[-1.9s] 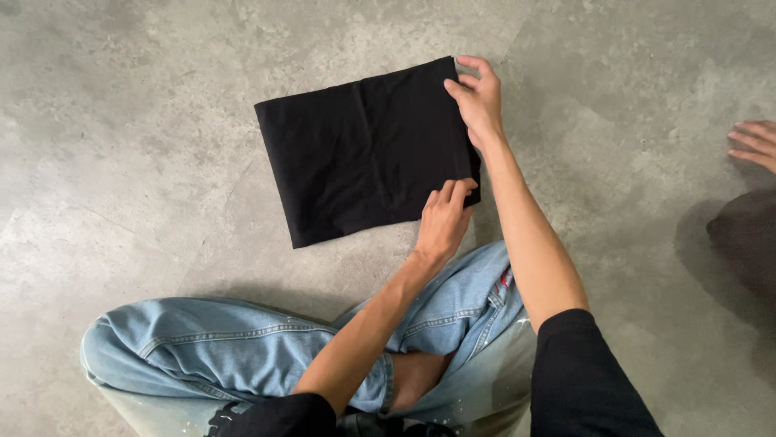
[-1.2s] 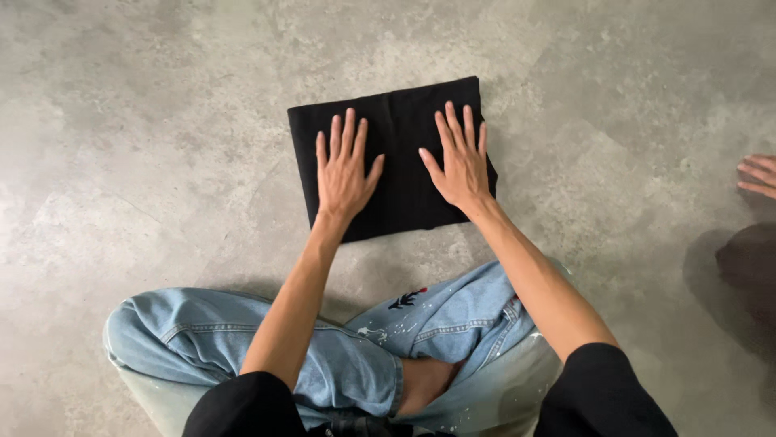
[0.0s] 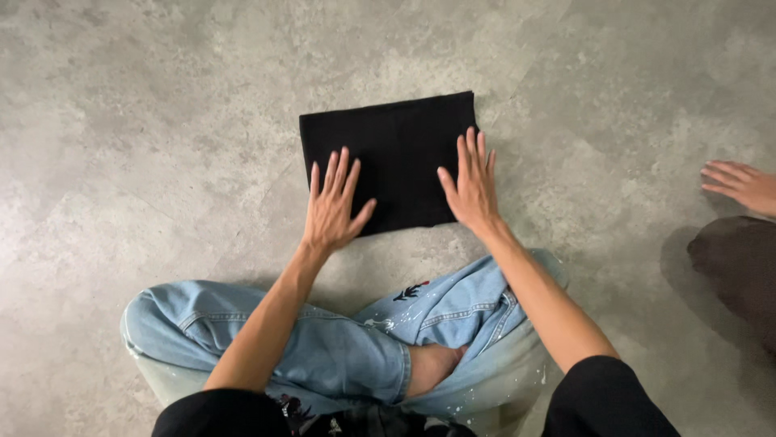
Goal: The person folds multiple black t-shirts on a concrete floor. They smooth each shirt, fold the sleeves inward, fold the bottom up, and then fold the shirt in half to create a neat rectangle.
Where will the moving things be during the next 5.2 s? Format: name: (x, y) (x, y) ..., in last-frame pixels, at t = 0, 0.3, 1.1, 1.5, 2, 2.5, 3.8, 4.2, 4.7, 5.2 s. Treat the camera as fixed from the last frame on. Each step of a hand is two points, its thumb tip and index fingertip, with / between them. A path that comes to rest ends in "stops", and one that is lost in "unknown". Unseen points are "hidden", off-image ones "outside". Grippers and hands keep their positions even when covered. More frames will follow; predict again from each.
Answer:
black printed t-shirt: (393, 165) (393, 165) (387, 173) (384, 165) (361, 147) (373, 158) stops
left hand: (375, 202)/(358, 161) (379, 233)/(362, 182) (316, 227)/(318, 224) (264, 149)/(263, 164) (294, 170)/(283, 171) (384, 245)/(390, 268) (376, 145)/(351, 106) (300, 136)/(286, 114) (327, 170)/(312, 168) (312, 142)/(310, 138)
right hand: (437, 174)/(459, 142) (430, 195)/(459, 166) (485, 206)/(463, 198) (478, 84)/(474, 72) (449, 167)/(478, 160) (442, 149)/(456, 128) (402, 94)/(411, 65) (417, 146)/(427, 118) (429, 163)/(437, 163) (427, 152)/(433, 154)

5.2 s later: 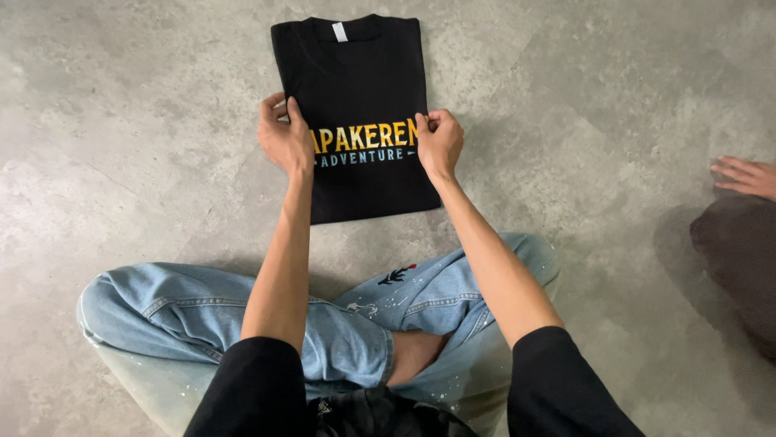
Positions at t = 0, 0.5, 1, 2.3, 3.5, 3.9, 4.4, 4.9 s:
black printed t-shirt: (360, 119) (382, 114) (585, 68) (748, 108) stops
black printed t-shirt: hidden hidden hidden hidden outside outside outside (60, 39)
left hand: (289, 100)/(286, 96) (326, 139)/(317, 146) (510, 98)/(493, 96) (457, 156)/(458, 116) outside outside outside (44, 177)/(53, 147)
right hand: (418, 117)/(425, 119) (437, 119)/(442, 123) (611, 82)/(618, 80) (494, 124)/(511, 97) outside outside outside (342, 46)/(335, 45)

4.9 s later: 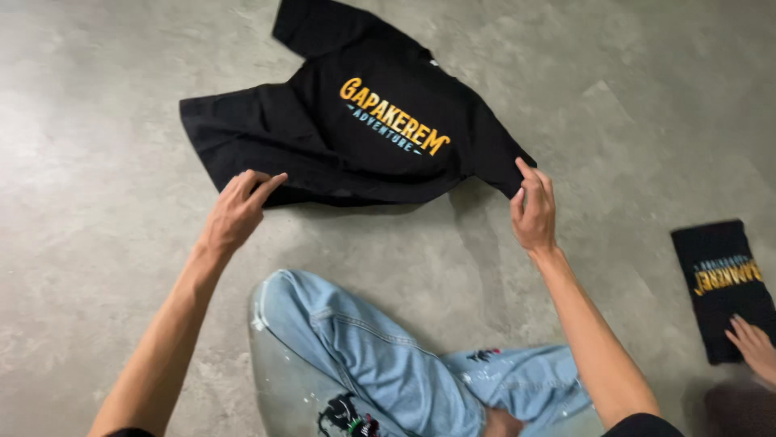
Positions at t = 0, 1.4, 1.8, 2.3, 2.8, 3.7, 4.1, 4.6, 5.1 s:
black printed t-shirt: (352, 121) (471, 207) (486, 237) (462, 181) (450, 159) (456, 185) (466, 189) (455, 162) (454, 161)
left hand: (256, 192)/(281, 176) (322, 229)/(317, 229) (237, 108)/(248, 89) (337, 49)/(331, 26) (321, 193)/(285, 182) (295, 252)/(295, 214) (304, 238)/(305, 228) (321, 175)/(301, 147) (303, 191)/(287, 170)
right hand: (524, 188)/(518, 185) (578, 292)/(578, 285) (765, 251)/outside (628, 144)/(654, 119) (552, 261)/(573, 269) (550, 309)/(568, 282) (584, 312)/(572, 302) (578, 245)/(585, 245) (579, 253)/(581, 265)

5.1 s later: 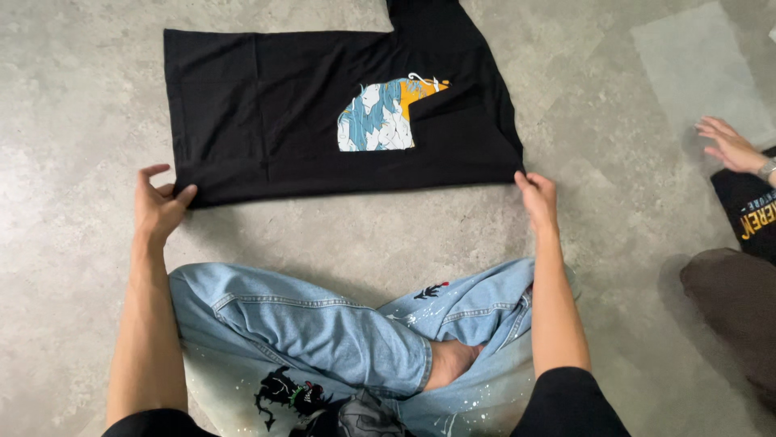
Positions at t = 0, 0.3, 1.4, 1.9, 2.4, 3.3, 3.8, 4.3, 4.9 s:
black printed t-shirt: (346, 112) (346, 118) (341, 130) (338, 128) (334, 131) (338, 129) stops
left hand: (193, 188)/(169, 170) (200, 192)/(182, 171) (195, 184)/(176, 171) (196, 169)/(194, 172) (217, 179)/(213, 173) (211, 183)/(201, 176) (220, 177)/(205, 175) (214, 180)/(205, 178) (206, 192)/(180, 176)
right hand: (517, 173)/(521, 185) (513, 173)/(514, 190) (541, 173)/(530, 180) (498, 147)/(504, 143) (472, 96)/(473, 95) (509, 185)/(513, 187) (479, 117)/(486, 105) (465, 66)/(471, 62) (517, 169)/(517, 176)

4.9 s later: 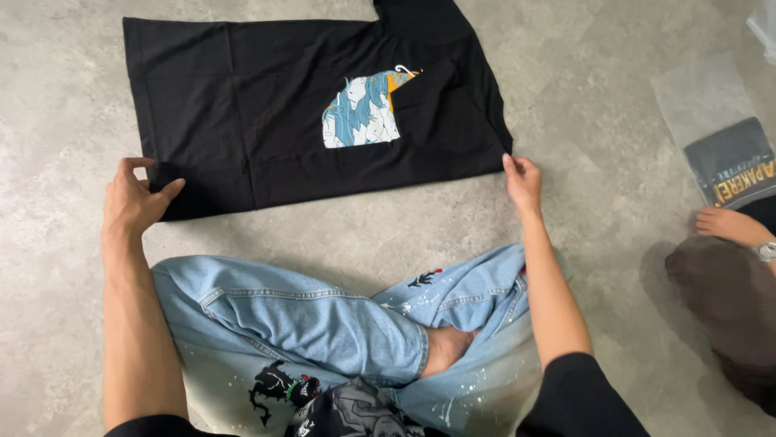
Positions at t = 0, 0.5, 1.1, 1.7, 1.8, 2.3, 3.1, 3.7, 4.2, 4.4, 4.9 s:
black printed t-shirt: (324, 112) (328, 129) (328, 140) (328, 140) (328, 140) (327, 142) (326, 167) (331, 169) (330, 166) (331, 163) (326, 168)
left hand: (180, 184)/(150, 167) (178, 208)/(141, 186) (409, 125)/(390, 124) (303, 130)/(300, 97) (237, 106)/(228, 72) (167, 58)/(154, 41) (144, 131)/(149, 123) (167, 162)/(165, 156) (157, 163)/(157, 157) (171, 168)/(163, 139) (404, 200)/(408, 182)
right hand: (506, 155)/(505, 162) (500, 178)/(510, 200) (464, 175)/(474, 150) (462, 119)/(466, 111) (461, 65)/(469, 61) (440, 25)/(451, 13) (487, 144)/(480, 126) (450, 183)/(461, 179) (450, 194)/(446, 185) (452, 201)/(446, 190) (458, 197)/(458, 186)

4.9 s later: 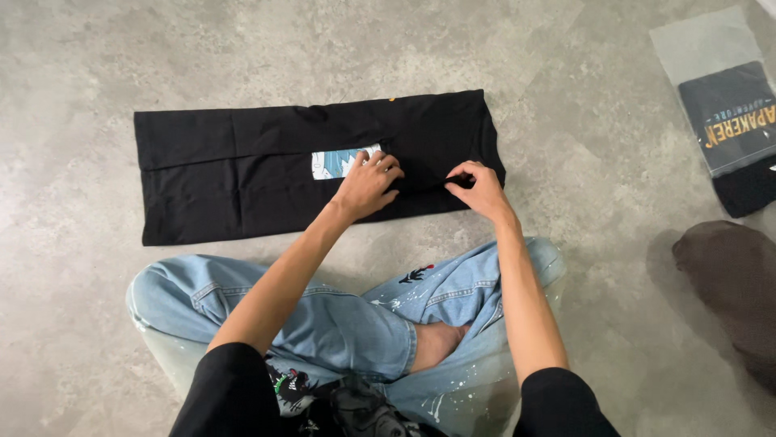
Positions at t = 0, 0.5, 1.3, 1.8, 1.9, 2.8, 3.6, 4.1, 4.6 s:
left hand: (394, 194)/(397, 177) (403, 166)/(402, 139) (197, 144)/(163, 116) (167, 181)/(169, 142) (160, 173)/(161, 139) (164, 178)/(160, 143) (201, 161)/(168, 132) (184, 177)/(144, 184) (190, 201)/(177, 206)
right hand: (447, 189)/(447, 178) (429, 138)/(435, 122) (424, 127)/(450, 101) (466, 160)/(478, 152) (454, 178)/(472, 174) (465, 192)/(473, 190) (441, 127)/(459, 105) (382, 173)/(384, 145) (174, 114)/(164, 91)

